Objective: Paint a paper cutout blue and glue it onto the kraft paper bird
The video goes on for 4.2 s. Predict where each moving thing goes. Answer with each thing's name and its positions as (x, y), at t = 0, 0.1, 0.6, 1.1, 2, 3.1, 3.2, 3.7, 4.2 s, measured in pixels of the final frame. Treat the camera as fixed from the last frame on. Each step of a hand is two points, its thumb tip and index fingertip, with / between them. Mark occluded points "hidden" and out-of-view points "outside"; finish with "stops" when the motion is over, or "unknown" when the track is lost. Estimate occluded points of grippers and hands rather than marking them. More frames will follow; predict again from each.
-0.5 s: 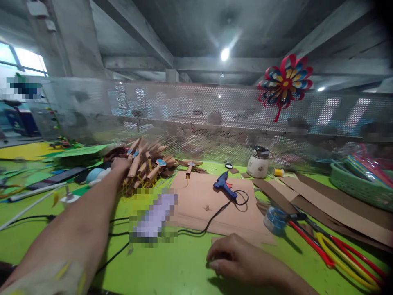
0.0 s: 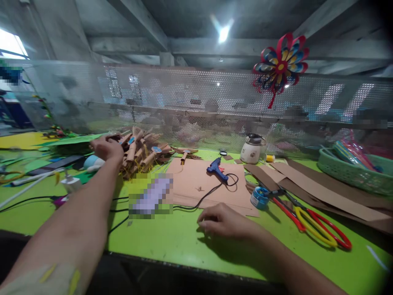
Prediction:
right hand: (202, 227)/(199, 230) (203, 216)/(202, 222) (219, 186)/(218, 192) (237, 180)/(230, 179) (234, 185)/(232, 184) (232, 182)/(231, 181) (232, 180)/(229, 184) (229, 175)/(231, 184) (229, 179)/(232, 181)

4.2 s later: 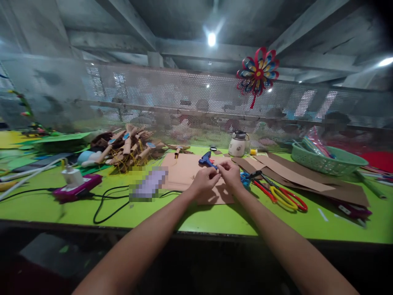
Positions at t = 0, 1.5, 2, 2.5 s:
left hand: (222, 177)/(216, 180) (176, 154)/(174, 151) (177, 151)/(175, 148) (181, 155)/(180, 151)
right hand: (216, 165)/(219, 167) (217, 166)/(218, 171) (207, 165)/(213, 163) (205, 169)/(206, 166)

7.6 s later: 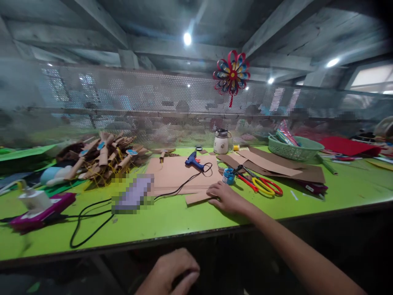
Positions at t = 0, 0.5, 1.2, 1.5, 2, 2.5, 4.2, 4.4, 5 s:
small kraft paper rectangle: (201, 197) (207, 184) (212, 194) (212, 194) (259, 196) (243, 159) (238, 158) stops
long kraft paper strip: (268, 163) (268, 163) (268, 163) (268, 163) (268, 163) (268, 163) hidden (258, 159) (278, 143)
right hand: (209, 202)/(208, 199) (217, 191)/(211, 192) (226, 194)/(223, 189) (219, 195)/(218, 187) (270, 189)/(269, 188) (252, 155)/(252, 155) unknown

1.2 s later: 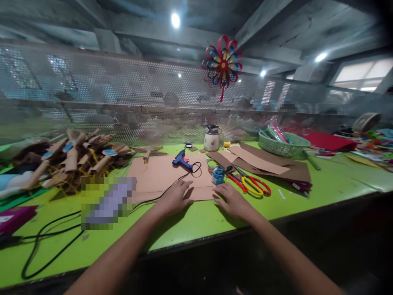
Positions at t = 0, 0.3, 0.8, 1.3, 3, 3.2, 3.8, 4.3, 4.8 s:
small kraft paper rectangle: (201, 194) (202, 194) (249, 195) (233, 157) (229, 156) stops
long kraft paper strip: (257, 161) (257, 161) (257, 161) (257, 161) hidden (248, 159) (269, 143) (224, 62) (169, 242)
left hand: (192, 199)/(194, 184) (193, 202)/(194, 194) (197, 197)/(198, 188) (196, 201)/(198, 201) (197, 201)/(197, 205) (197, 202)/(197, 205) (197, 201)/(198, 203) (192, 177)/(191, 159) (179, 222)/(182, 211)
right hand: (215, 198)/(211, 192) (208, 199)/(206, 190) (259, 192)/(258, 190) (242, 154)/(242, 154) unknown

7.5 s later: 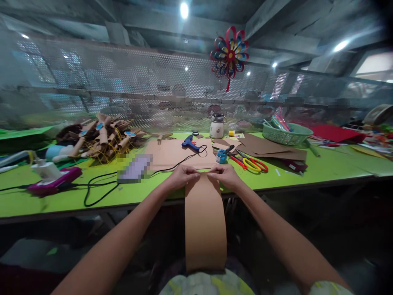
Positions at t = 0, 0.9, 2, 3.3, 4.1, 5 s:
left hand: (202, 177)/(200, 179) (198, 176)/(198, 178) (197, 177)/(196, 179) (195, 178)/(195, 180) (196, 178)/(196, 180) (189, 178)/(189, 179)
right hand: (208, 175)/(208, 176) (201, 177)/(200, 178) (202, 177)/(203, 178) (205, 177)/(205, 178) (203, 177)/(203, 177) (204, 176)/(208, 178)

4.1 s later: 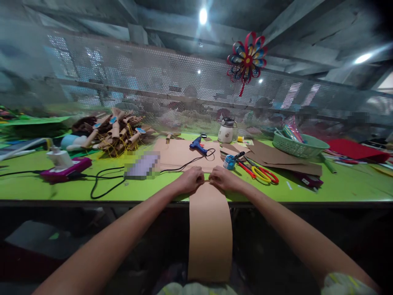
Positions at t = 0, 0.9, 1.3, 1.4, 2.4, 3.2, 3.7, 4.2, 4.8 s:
left hand: (203, 181)/(202, 184) (195, 180)/(196, 181) (200, 180)/(198, 180) (199, 180)/(197, 181) (191, 180)/(192, 182) (195, 179)/(196, 182) (194, 180)/(193, 184) (192, 181)/(192, 184) (196, 175)/(196, 175)
right hand: (211, 181)/(210, 181) (211, 180)/(215, 183) (212, 180)/(214, 182) (211, 180)/(214, 182) (213, 180)/(214, 183) (203, 180)/(205, 182) (212, 182)/(213, 182) (222, 180)/(223, 185) (211, 176)/(210, 178)

